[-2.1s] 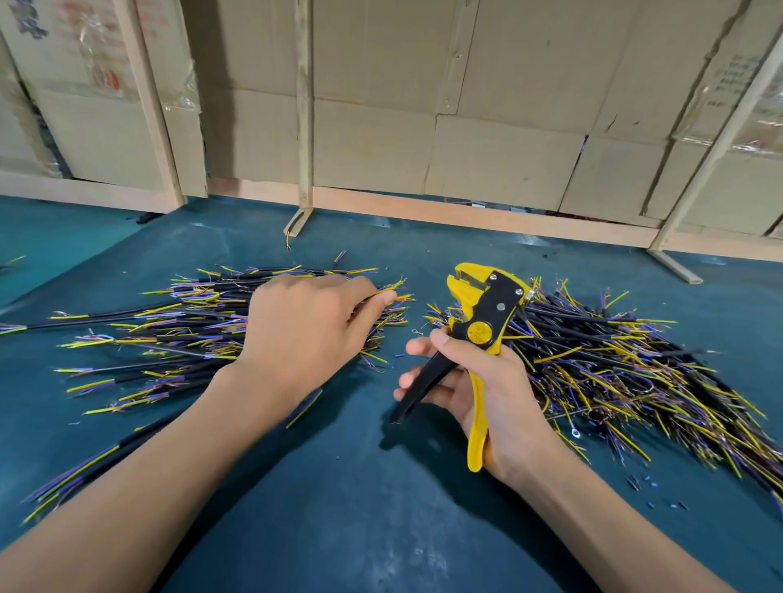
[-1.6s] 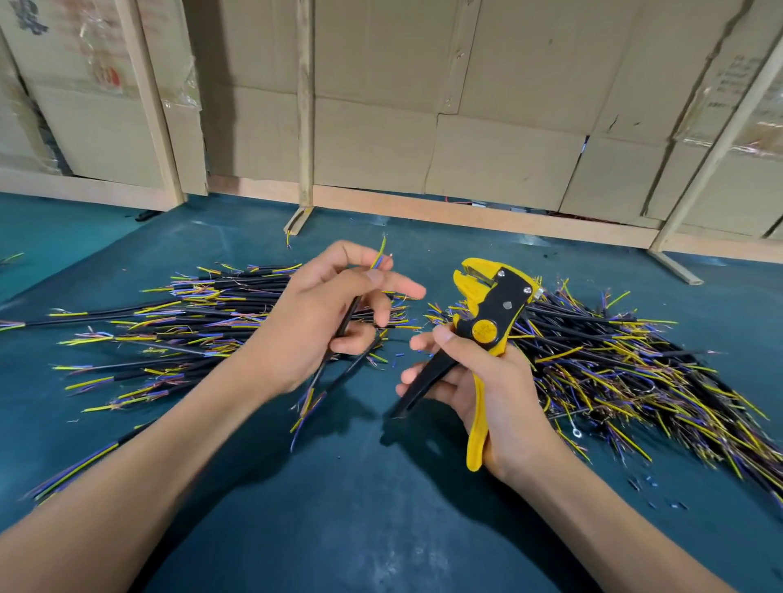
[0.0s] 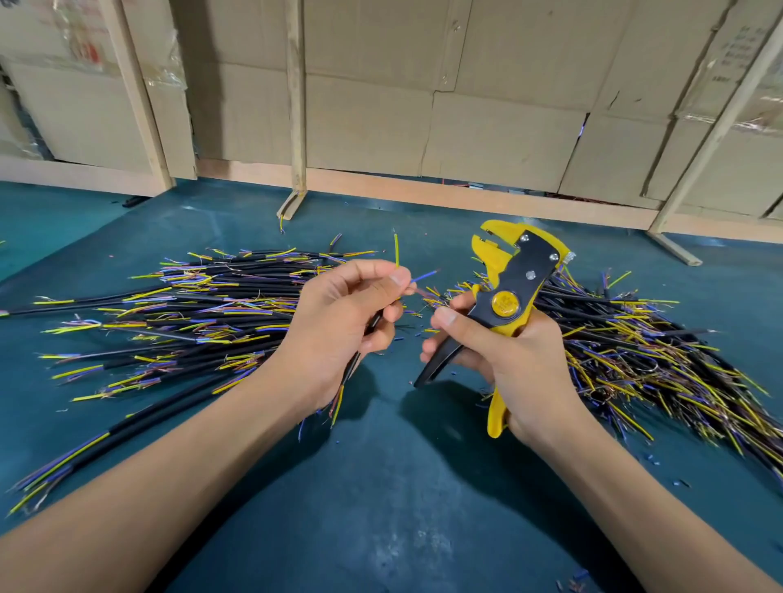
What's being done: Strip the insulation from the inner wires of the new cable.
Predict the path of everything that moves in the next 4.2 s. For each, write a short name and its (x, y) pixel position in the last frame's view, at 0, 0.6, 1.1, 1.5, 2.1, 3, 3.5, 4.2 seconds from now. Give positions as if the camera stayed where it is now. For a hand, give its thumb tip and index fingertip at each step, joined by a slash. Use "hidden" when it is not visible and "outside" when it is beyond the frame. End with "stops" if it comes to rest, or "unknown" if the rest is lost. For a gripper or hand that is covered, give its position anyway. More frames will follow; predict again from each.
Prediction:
yellow and black wire stripper: (504, 306) (469, 330) (465, 332) (465, 335) (472, 334) (461, 332) (459, 338) (465, 342)
short black cable with colored wires: (365, 339) (351, 332) (353, 330) (360, 320) (360, 319) (346, 278) (346, 289) (342, 287)
left hand: (404, 278)/(404, 283) (386, 253)/(383, 256) (384, 253)/(380, 255) (389, 253)/(385, 257) (392, 253)/(389, 257) (383, 265)/(375, 231) (390, 295)/(375, 250) (391, 282)/(368, 250)
right hand: (438, 317)/(451, 313) (413, 350)/(413, 362) (412, 351)/(412, 364) (409, 358)/(412, 370) (415, 359)/(419, 369) (414, 353)/(401, 367) (410, 360)/(402, 376) (416, 373)/(412, 379)

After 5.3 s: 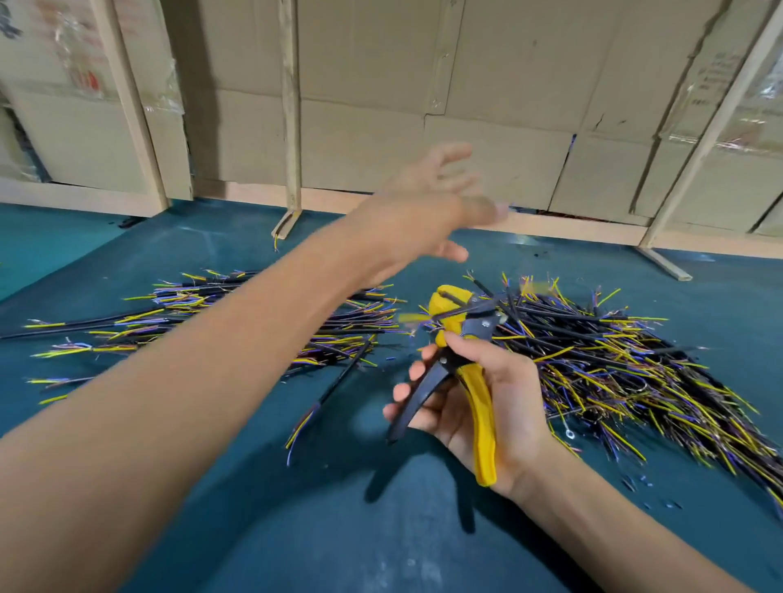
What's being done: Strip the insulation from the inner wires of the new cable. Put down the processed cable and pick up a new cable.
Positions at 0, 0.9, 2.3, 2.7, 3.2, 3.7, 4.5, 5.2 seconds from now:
yellow and black wire stripper: (455, 348) (521, 325) (518, 335) (515, 335) (493, 348) (477, 354) (456, 386) (458, 396)
short black cable with colored wires: hidden hidden (363, 283) (400, 356) (376, 345) (344, 336) (322, 323) (327, 334)
left hand: (497, 215)/(473, 154) (273, 306)/(293, 288) (367, 315)/(374, 285) (367, 382)/(409, 362) (392, 346)/(398, 349) (396, 320)/(407, 331) (376, 306)/(380, 313) (385, 312)/(392, 320)
right hand: (435, 336)/(416, 360) (537, 291)/(497, 305) (508, 273)/(461, 330) (457, 314)/(458, 316) (432, 341)/(439, 334) (412, 350)/(421, 335) (401, 378)/(405, 405) (395, 405)/(414, 416)

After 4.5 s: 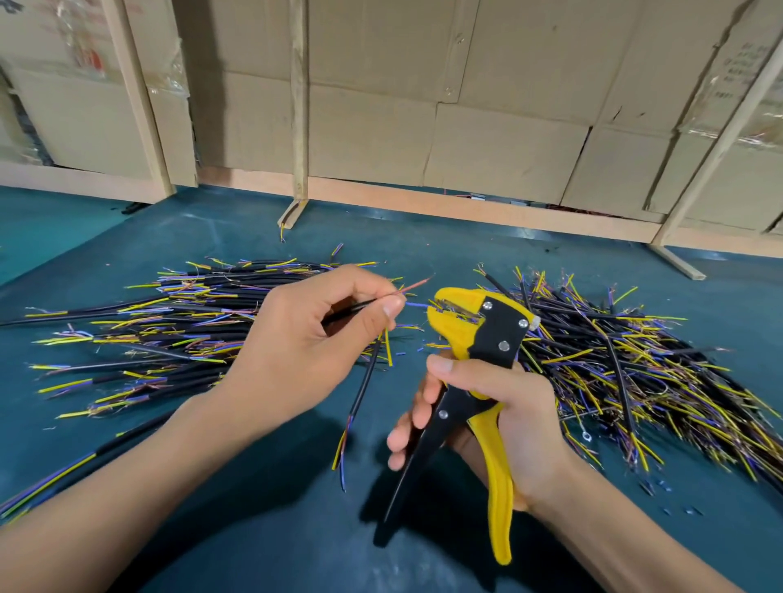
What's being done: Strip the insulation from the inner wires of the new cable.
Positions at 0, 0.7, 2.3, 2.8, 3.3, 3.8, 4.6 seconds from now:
short black cable with colored wires: (336, 315) (342, 327) (332, 326) (336, 307) (343, 314) (350, 318) (356, 318)
left hand: (393, 299)/(397, 306) (402, 306)/(410, 313) (355, 295)/(381, 285) (367, 290)/(387, 279) (366, 297)/(388, 291) (373, 300)/(395, 287) (383, 306)/(403, 285)
right hand: (421, 375)/(422, 403) (414, 404)/(432, 415) (428, 371)/(440, 406) (419, 372)/(416, 406) (424, 371)/(418, 404) (421, 379)/(423, 407) (434, 358)/(434, 397)

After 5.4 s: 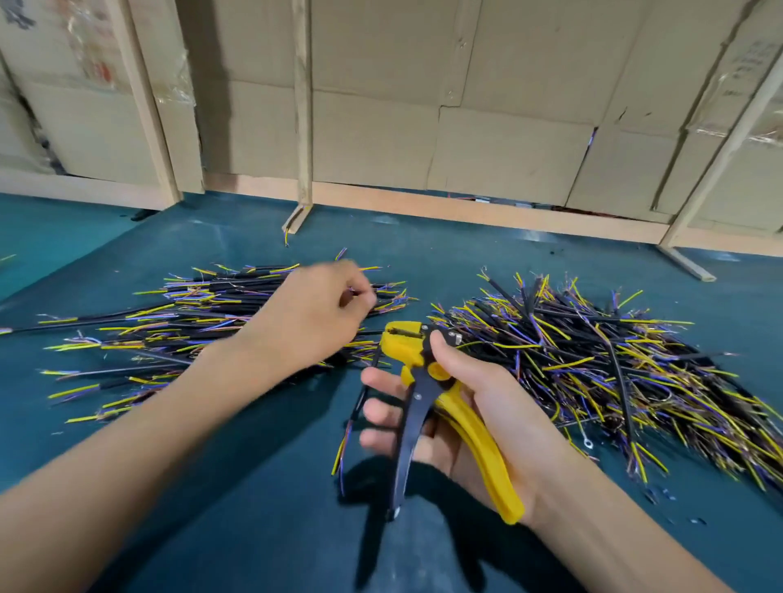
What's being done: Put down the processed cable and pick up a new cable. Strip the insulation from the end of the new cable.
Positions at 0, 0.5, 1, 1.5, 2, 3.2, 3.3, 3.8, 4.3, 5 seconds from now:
yellow and black wire stripper: (436, 373) (493, 332) (522, 314) (487, 329) (455, 348) (493, 329) (492, 329) (474, 342) (463, 357) (462, 360)
short black cable with colored wires: (356, 410) (359, 354) (379, 352) (370, 358) (362, 317) (375, 318) (376, 326) (335, 281) (324, 280) (312, 272)
left hand: (366, 296)/(368, 303) (375, 328)/(387, 302) (386, 322)/(433, 274) (392, 313)/(419, 282) (358, 273)/(378, 254) (417, 370)/(417, 292) (414, 380)/(422, 306) (382, 321)/(387, 244) (378, 320)/(382, 245) (358, 270)/(357, 241)
right hand: (421, 335)/(366, 359) (462, 337)/(425, 322) (465, 327)/(454, 297) (435, 351)/(428, 325) (396, 404)/(390, 356) (431, 358)/(440, 325) (433, 360)/(439, 324) (431, 369)/(410, 353) (421, 394)/(402, 381) (416, 394)/(407, 379)

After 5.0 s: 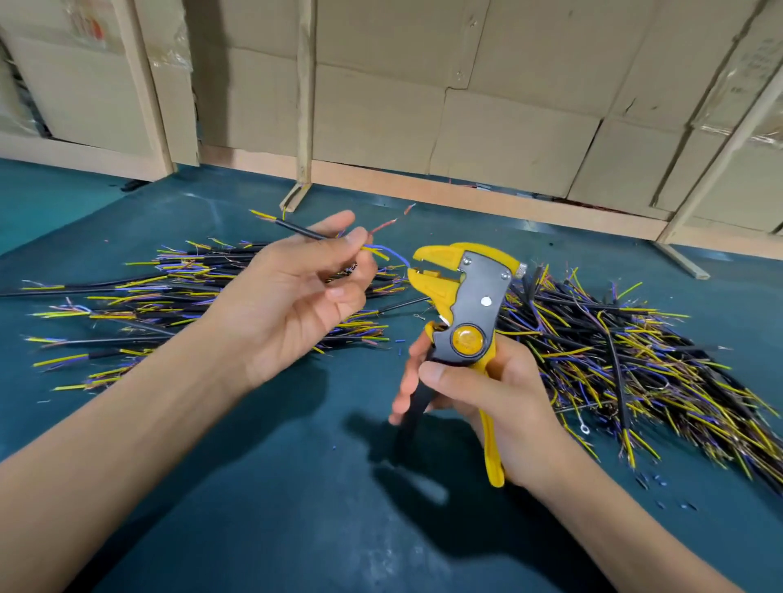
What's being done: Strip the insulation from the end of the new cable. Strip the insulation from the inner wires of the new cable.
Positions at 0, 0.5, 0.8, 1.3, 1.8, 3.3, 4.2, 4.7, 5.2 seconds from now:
yellow and black wire stripper: (466, 340) (474, 344) (499, 338) (471, 342) (505, 341) (538, 304) (530, 301) (554, 293) (531, 302)
short black cable with colored wires: (321, 237) (325, 234) (325, 230) (312, 224) (312, 217) hidden hidden hidden hidden
short black cable with colored wires: hidden hidden hidden hidden hidden (429, 194) (441, 240) (405, 266) (390, 298)
left hand: (363, 244)/(361, 216) (383, 254)/(366, 207) (390, 249)/(370, 202) (385, 241)/(350, 203) (391, 244)/(353, 207) (410, 252)/(425, 265) (443, 299)/(448, 306) (469, 305)/(471, 325) (452, 345)/(438, 373)
right hand: (418, 372)/(409, 357) (423, 362)/(426, 378) (437, 354)/(451, 381) (423, 366)/(421, 361) (438, 359)/(455, 398) (492, 298)/(474, 306) (461, 324)/(473, 313) (477, 307)/(495, 295) (468, 320)/(483, 309)

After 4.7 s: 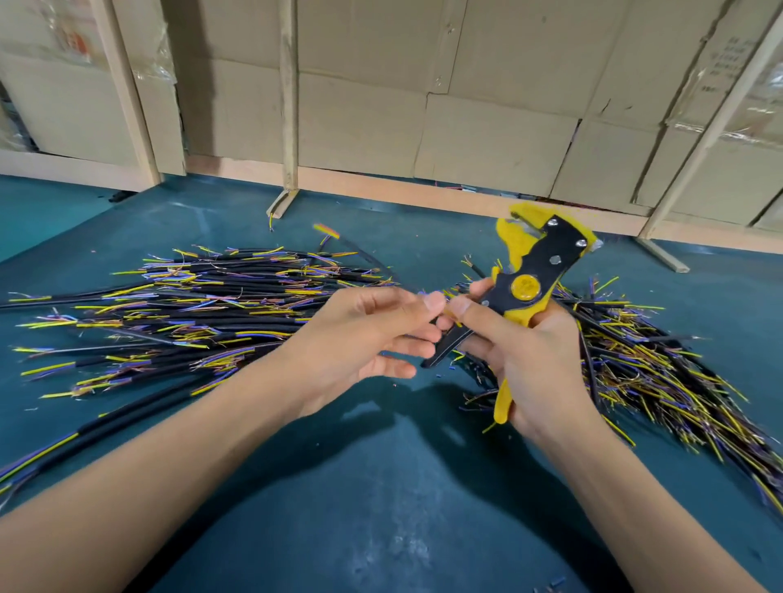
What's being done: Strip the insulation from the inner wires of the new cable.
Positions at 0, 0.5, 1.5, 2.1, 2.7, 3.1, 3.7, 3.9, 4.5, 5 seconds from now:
yellow and black wire stripper: (525, 289) (504, 298) (495, 312) (493, 309) (462, 328) (466, 332) (448, 335) (446, 339) (454, 338) (480, 330)
short black cable with colored wires: (382, 267) (369, 299) (393, 291) (375, 268) (315, 205) (329, 218) (303, 220) (310, 269) (311, 266) (322, 278)
left hand: (442, 302)/(447, 322) (429, 342)/(417, 369) (424, 333)/(415, 343) (419, 304)/(433, 313) (376, 232)/(406, 235) (393, 250)/(419, 255) (366, 230)/(386, 229) (377, 240)/(393, 246) (395, 251)/(397, 264) (402, 251)/(394, 265)
right hand: (453, 304)/(470, 293) (445, 317)/(459, 306) (437, 322)/(449, 315) (445, 317)/(455, 304) (403, 340)/(399, 349) (405, 352)/(404, 359) (393, 352)/(391, 361) (392, 354)/(389, 357) (400, 351)/(396, 356) (425, 357)/(425, 370)

